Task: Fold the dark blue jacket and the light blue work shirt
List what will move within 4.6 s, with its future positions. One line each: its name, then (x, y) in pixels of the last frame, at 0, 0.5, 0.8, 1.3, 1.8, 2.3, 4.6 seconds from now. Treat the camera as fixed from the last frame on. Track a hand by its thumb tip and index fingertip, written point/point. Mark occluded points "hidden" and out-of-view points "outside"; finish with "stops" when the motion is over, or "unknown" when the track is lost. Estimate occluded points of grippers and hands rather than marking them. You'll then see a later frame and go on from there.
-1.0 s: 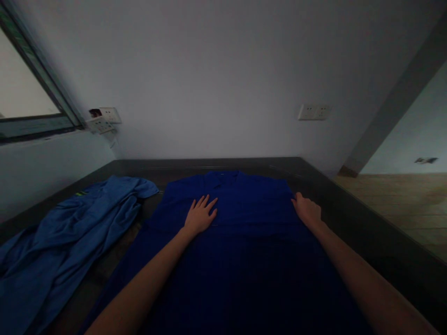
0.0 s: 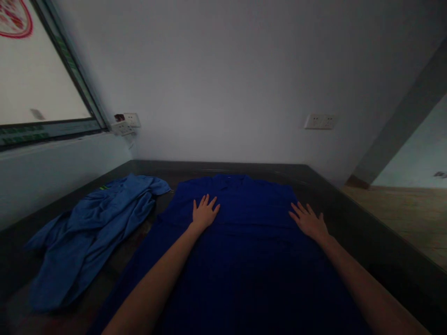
dark blue jacket: (237, 244) (237, 244) (237, 244) (230, 253) (251, 245) (249, 251) (279, 260)
left hand: (219, 205)/(215, 197) (121, 252)/(122, 252) (79, 334)/outside outside outside outside outside
right hand: (291, 214)/(293, 205) (230, 209)/(230, 199) (190, 219)/(195, 205) (171, 211)/(189, 203) (159, 215)/(182, 196) (182, 201)/(184, 190) (304, 217)/(302, 206)

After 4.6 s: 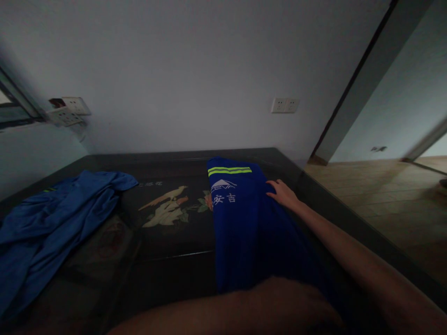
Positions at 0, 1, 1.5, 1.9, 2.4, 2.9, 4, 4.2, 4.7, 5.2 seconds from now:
dark blue jacket: (251, 233) (252, 239) (245, 252) (225, 265) (227, 253) (225, 238) stops
left hand: outside (239, 217)/(243, 204) outside unknown
right hand: (268, 193)/(266, 183) (255, 209)/(253, 197) (245, 223)/(246, 208) (236, 259)/(238, 233) (238, 266)/(236, 238) (206, 168)/(210, 170) (208, 171)/(211, 173) (207, 170)/(211, 176) (200, 165)/(202, 171) (214, 172)/(215, 169)

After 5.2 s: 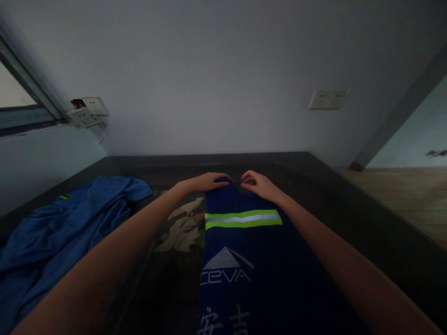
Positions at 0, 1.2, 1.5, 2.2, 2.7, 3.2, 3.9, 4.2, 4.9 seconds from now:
dark blue jacket: (253, 270) (258, 274) (260, 279) (262, 282) (261, 284) (262, 288) (261, 296) (252, 276) (239, 235)
left hand: (229, 186)/(232, 182) (229, 187)/(226, 186) (228, 186)/(229, 181) (233, 200)/(234, 189) (216, 200)/(215, 188) (208, 198)/(205, 188) (215, 243)/(218, 236) (213, 226)/(216, 221) (209, 185)/(205, 180)
right hand: (243, 187)/(243, 182) (282, 206)/(282, 200) (290, 203)/(286, 195) (278, 247)/(270, 228) (281, 263)/(273, 237) (298, 265)/(288, 244) (312, 272)/(314, 271) (296, 245)/(296, 240) (266, 194)/(266, 190)

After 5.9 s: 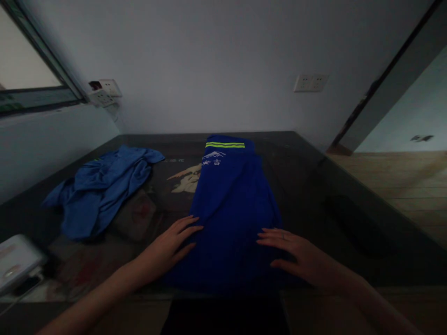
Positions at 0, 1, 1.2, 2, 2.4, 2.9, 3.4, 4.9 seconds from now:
dark blue jacket: (232, 200) (224, 226) (223, 226) (220, 244) (226, 234) (235, 227) (240, 229) (234, 224)
left hand: (192, 242)/(205, 229) (184, 280)/(189, 253) (183, 282)/(190, 253) (179, 271)/(189, 251) (165, 273)/(184, 252) (170, 274)/(188, 256) (168, 262)/(184, 249) (286, 301)/(300, 277)
right hand: (269, 263)/(255, 243) (291, 275)/(261, 266) (284, 266)/(257, 258) (286, 230)/(263, 219) (291, 257)/(272, 246) (283, 284)/(272, 260) (286, 261)/(269, 252) (280, 216)/(284, 218)

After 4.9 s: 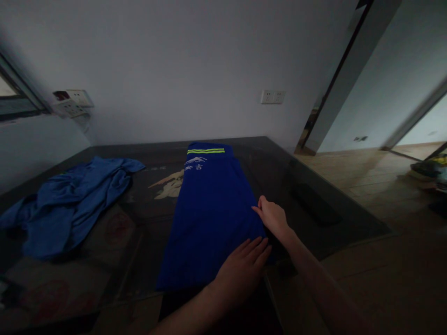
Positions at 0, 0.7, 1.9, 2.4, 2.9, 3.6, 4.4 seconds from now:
left hand: (264, 271)/(273, 250) (190, 242)/(201, 227) (195, 174)/(194, 165) (195, 187)/(198, 179) (198, 212)/(204, 201) (175, 298)/(203, 284) (176, 289)/(200, 273)
right hand: (256, 206)/(260, 207) (232, 230)/(236, 210) (226, 173)/(231, 164) (231, 187)/(231, 174) (237, 210)/(232, 197) (279, 282)/(254, 255) (275, 258)/(255, 257)

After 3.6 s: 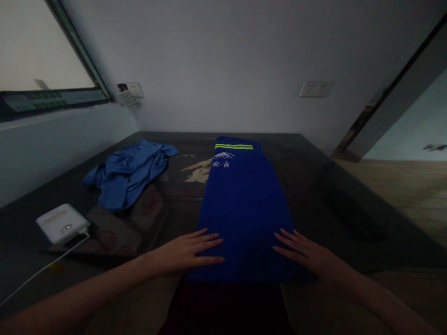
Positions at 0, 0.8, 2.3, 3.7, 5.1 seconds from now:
dark blue jacket: (244, 200) (244, 200) (265, 183) (239, 195) (239, 198)
left hand: (199, 265)/(224, 260) (201, 258)/(223, 251) (205, 124)/(212, 127) (213, 157)/(213, 159) (217, 156)/(215, 156)
right hand: (298, 281)/(274, 249) (296, 257)/(276, 251) (335, 148)/(324, 131) (254, 153)/(253, 158) (257, 156)/(259, 158)

